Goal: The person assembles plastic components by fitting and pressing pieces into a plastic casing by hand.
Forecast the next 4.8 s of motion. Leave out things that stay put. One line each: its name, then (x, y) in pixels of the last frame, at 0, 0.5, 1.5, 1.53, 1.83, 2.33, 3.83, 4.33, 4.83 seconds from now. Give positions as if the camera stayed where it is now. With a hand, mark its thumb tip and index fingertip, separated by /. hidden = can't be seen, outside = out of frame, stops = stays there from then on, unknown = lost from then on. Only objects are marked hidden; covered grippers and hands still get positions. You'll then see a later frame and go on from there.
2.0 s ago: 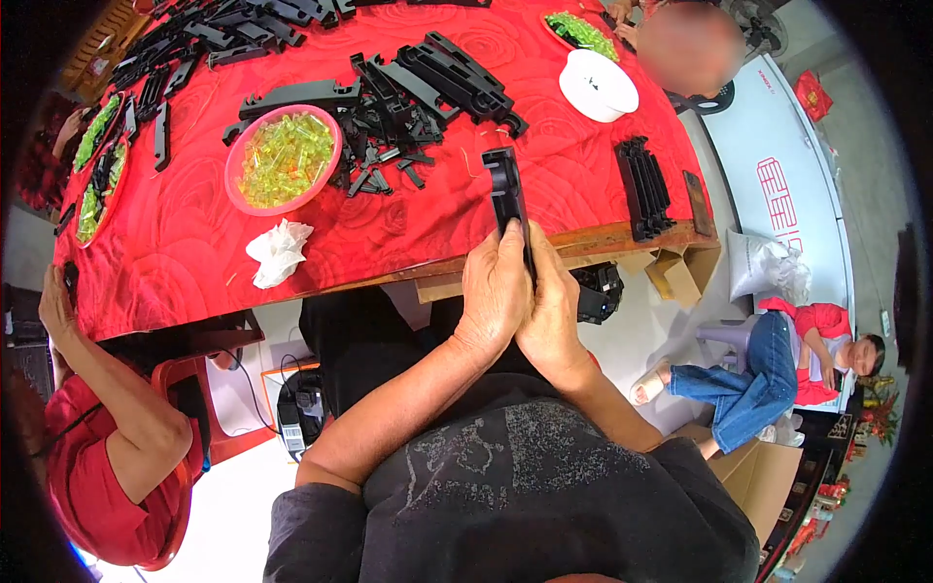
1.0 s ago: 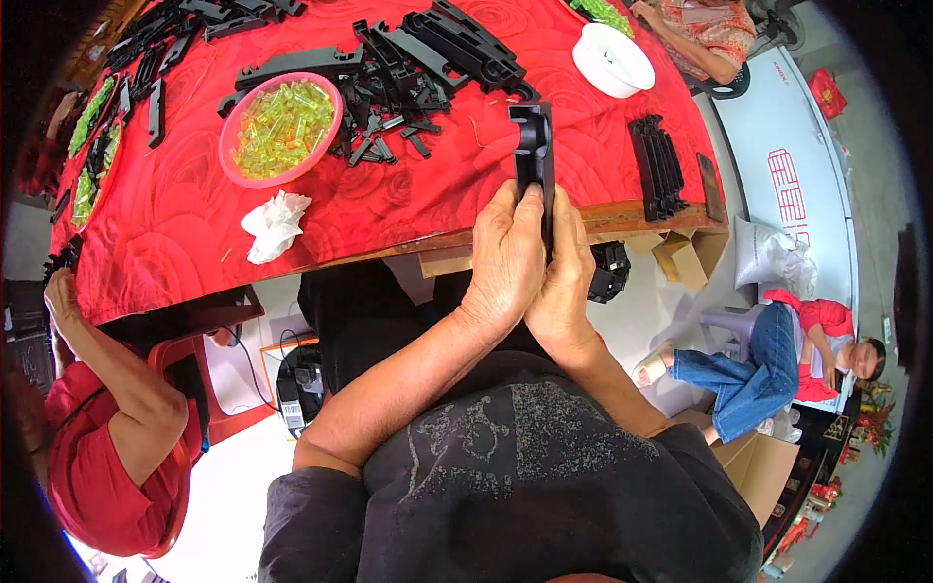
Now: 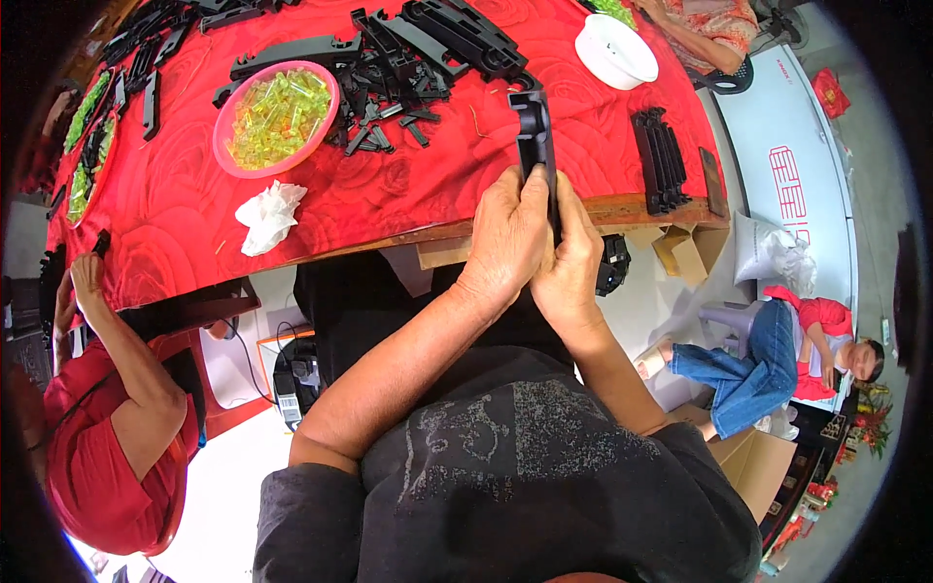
long black plastic casing: (541, 166) (566, 162) (540, 167) (541, 169) (533, 181) (568, 196) (615, 208) (628, 212) (640, 220)
left hand: (535, 175)/(543, 193) (562, 188)/(556, 190) (538, 191)/(534, 201) (539, 190)/(534, 199) (535, 194)/(534, 198) (564, 207)/(568, 222) (574, 293)/(594, 234) (582, 293)/(596, 248) (579, 303)/(586, 258)
right hand: (542, 213)/(557, 170) (565, 202)/(580, 165) (541, 204)/(552, 165) (541, 204)/(552, 165) (547, 219)/(553, 171) (604, 172)/(562, 159) (669, 187)/(621, 169) (694, 191)/(642, 165) (710, 195)/(658, 162)

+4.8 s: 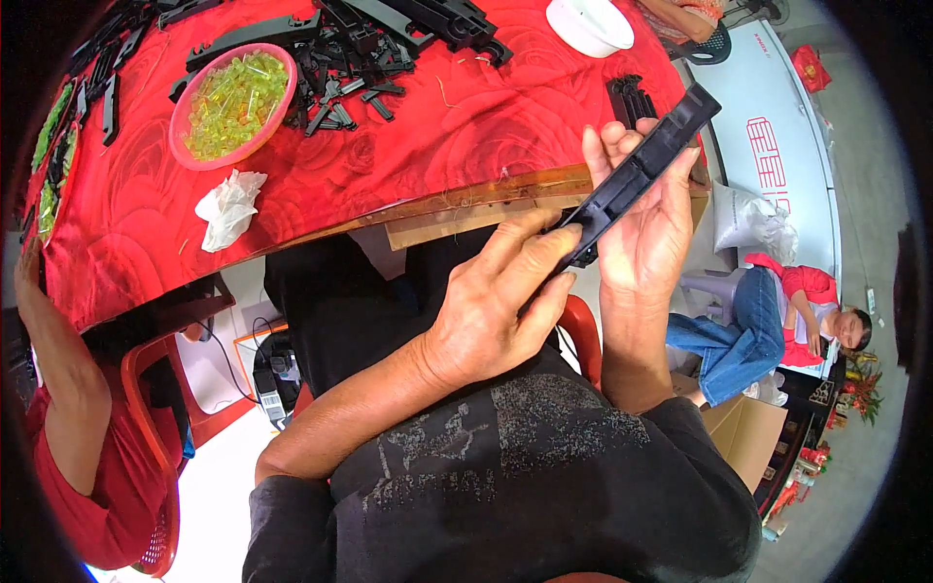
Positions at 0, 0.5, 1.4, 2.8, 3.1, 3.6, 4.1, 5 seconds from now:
long black plastic casing: (627, 185) (626, 185) (616, 193) (614, 209) (601, 196) (570, 233) (601, 219) (622, 124)
left hand: (565, 276)/(570, 227) (573, 229)/(572, 226) (564, 239)/(562, 232) (553, 265)/(536, 212) (554, 247)/(599, 185) (543, 265)/(567, 209) (539, 238)/(554, 180) (532, 313)/(526, 278)
right hand: (700, 159)/(644, 124) (700, 171)/(636, 131) (677, 177)/(614, 142) (672, 165)/(622, 144) (637, 158)/(586, 156) (603, 173)/(566, 174) (634, 164)/(588, 163) (606, 91)/(620, 89)

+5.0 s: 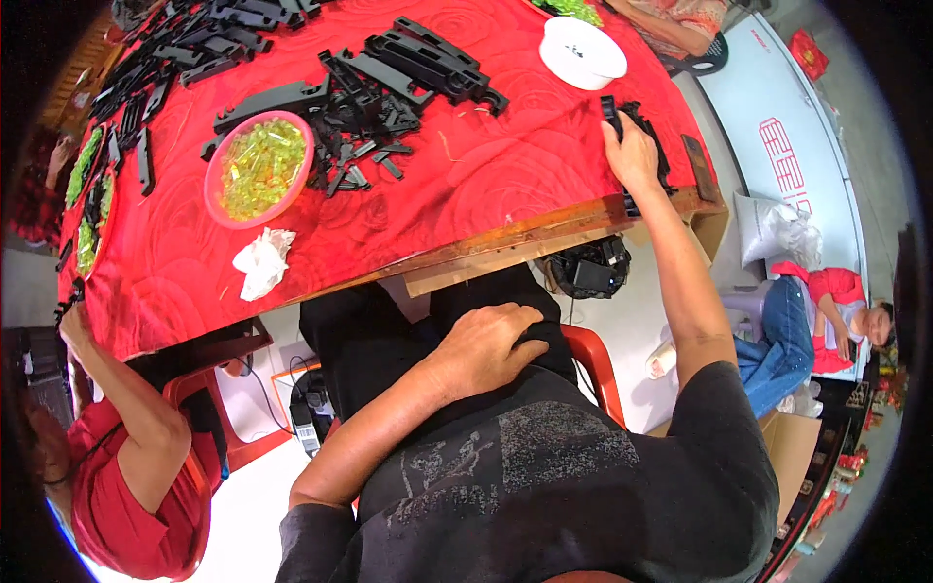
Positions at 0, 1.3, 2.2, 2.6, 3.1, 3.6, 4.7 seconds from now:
long black plastic casing: (350, 85) (347, 84) (416, 155) (401, 199) (456, 249) (474, 246) (475, 250)
left hand: (540, 349)/(535, 317) (521, 352)/(514, 326) (446, 224)/(429, 207) (449, 220)/(441, 219) (478, 274)/(453, 236) (283, 164)/(275, 163) (485, 252)/(489, 210)
right hand: (605, 124)/(620, 119) (356, 109)/(384, 90) (486, 196)/(486, 161) (463, 266)/(466, 218) (489, 230)/(474, 235) (508, 229)/(485, 234) (512, 222)/(486, 232)

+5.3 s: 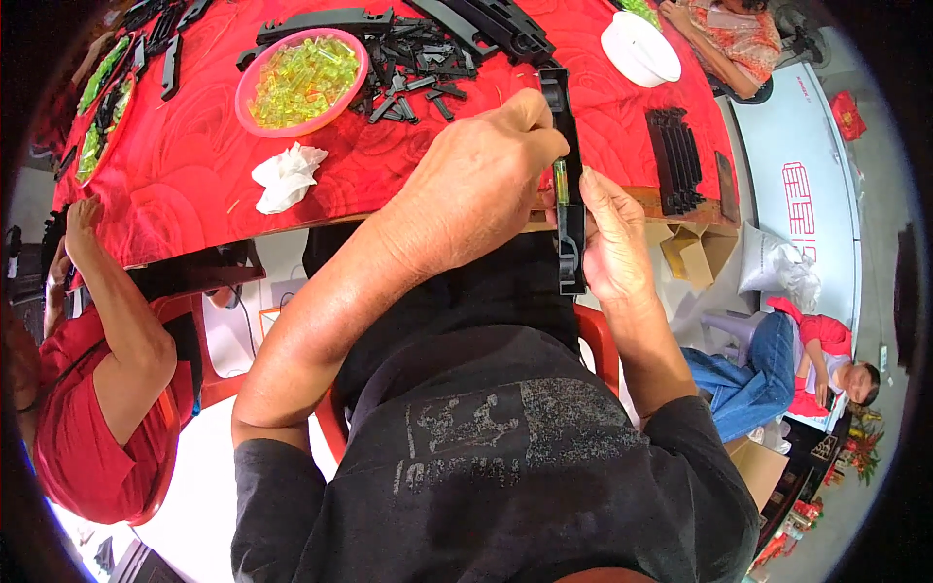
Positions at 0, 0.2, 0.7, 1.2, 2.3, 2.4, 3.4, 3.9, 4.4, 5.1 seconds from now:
long black plastic casing: (566, 182) (568, 182) (574, 178) (586, 174) (590, 175) (589, 176) (584, 189) (582, 193) stops
small yellow-green level vial: (560, 182) (564, 190) (572, 179) (579, 169) hidden hidden (579, 186) (580, 184) (579, 190) (578, 198)
left hand: (524, 168)/(553, 147) (537, 187)/(566, 158) (549, 215)/(569, 162) (578, 262)/(575, 177) (566, 249)/(582, 180) (564, 249)/(581, 179) (561, 245)/(568, 202) (559, 248)/(573, 192) (553, 251)/(573, 188) (559, 255)/(571, 208)
right hand: (588, 173)/(561, 169) (589, 173)/(565, 167) (595, 175)/(573, 164) (611, 172)/(581, 170) (618, 158)/(586, 160) (617, 159)/(584, 160) (615, 168)/(582, 166) (613, 173)/(582, 173) (609, 178)/(575, 178) (615, 176)/(587, 182)

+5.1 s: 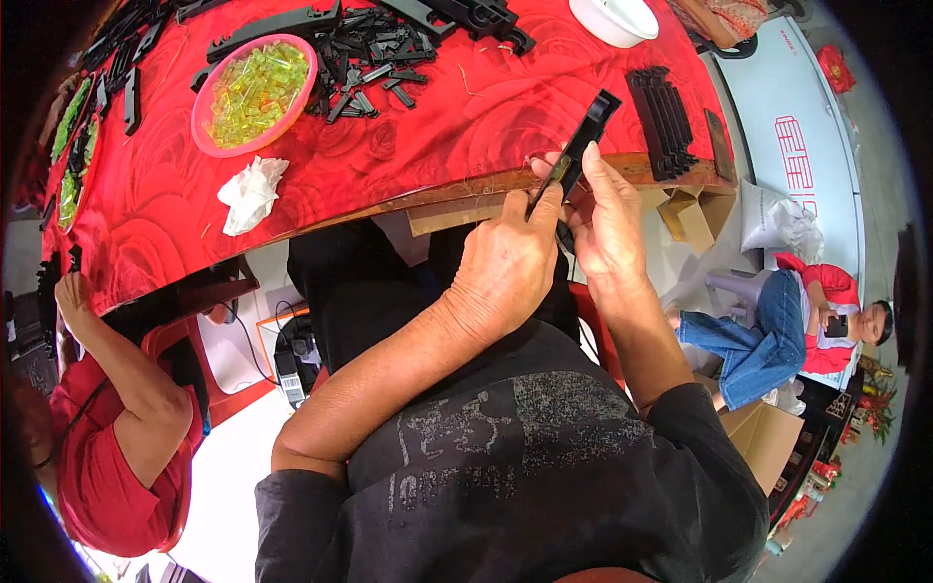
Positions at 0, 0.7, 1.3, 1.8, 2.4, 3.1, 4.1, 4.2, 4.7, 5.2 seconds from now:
long black plastic casing: (561, 175) (572, 166) (575, 168) (567, 165) (554, 165) (565, 183) (534, 197) (534, 197) (540, 226) (553, 206)
small yellow-green level vial: (557, 173) (568, 164) (569, 168) (557, 172) (550, 171) (559, 183) hidden hidden (537, 231) (555, 215)
left hand: (542, 236)/(550, 185) (546, 240)/(553, 190) (546, 233)/(558, 187) (540, 188)/(536, 175) (538, 190)/(525, 190) (544, 156)/(567, 100) (540, 205)/(535, 179) (545, 202)/(542, 172) (545, 224)/(544, 184) (536, 259)/(554, 226)
right hand: (594, 145)/(565, 155) (605, 139)/(578, 143) (607, 146)/(578, 143) (588, 154)/(571, 138) (563, 159)/(551, 144) (580, 142)/(553, 147) (559, 195)/(536, 190) (559, 194)/(537, 192) (556, 218)/(530, 212) (571, 202)/(544, 201)

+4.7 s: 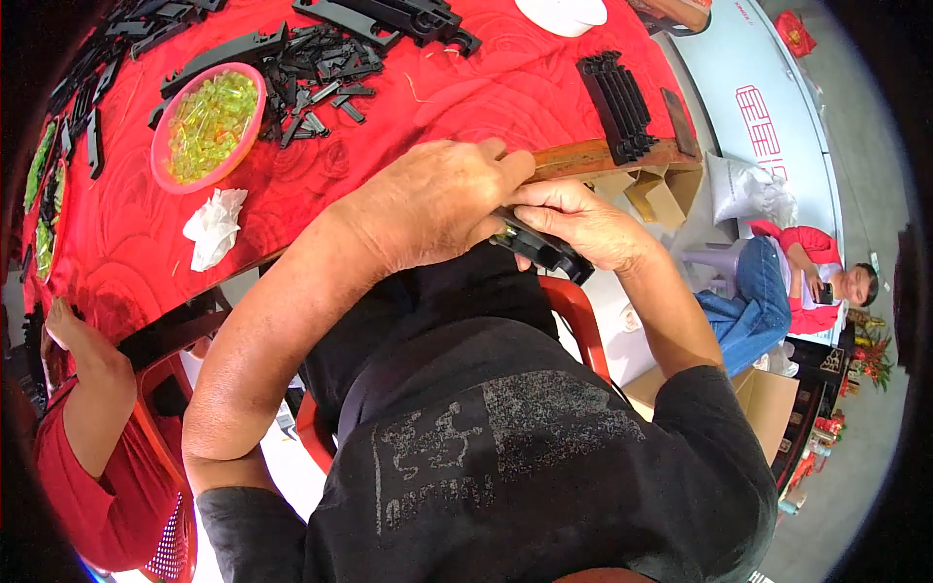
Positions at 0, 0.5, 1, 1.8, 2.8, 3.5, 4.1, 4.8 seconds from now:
long black plastic casing: (503, 224) (514, 203) (502, 205) (510, 191) (544, 166) (552, 167) (539, 174) (522, 168)
small yellow-green level vial: (500, 230) (516, 213) hidden hidden (541, 169) (547, 166) (540, 172) (520, 167)
small black plastic insert: (351, 109) (351, 109) (351, 109) (351, 109) (351, 109) (351, 109) (396, 123) (463, 148)
left hand: (506, 222)/(501, 182) (502, 258)/(516, 223) (503, 255)/(505, 223) (500, 234)/(505, 204) (484, 249)/(489, 219) (346, 118)/(357, 102) (359, 123)/(362, 115) (456, 164)/(460, 156)
right hand: (517, 215)/(491, 212) (532, 197)/(505, 199) (513, 200)/(493, 203) (523, 187)/(501, 187) (564, 164)/(538, 163) (569, 166)/(538, 155) (563, 159)/(525, 159) (551, 150)/(511, 154)

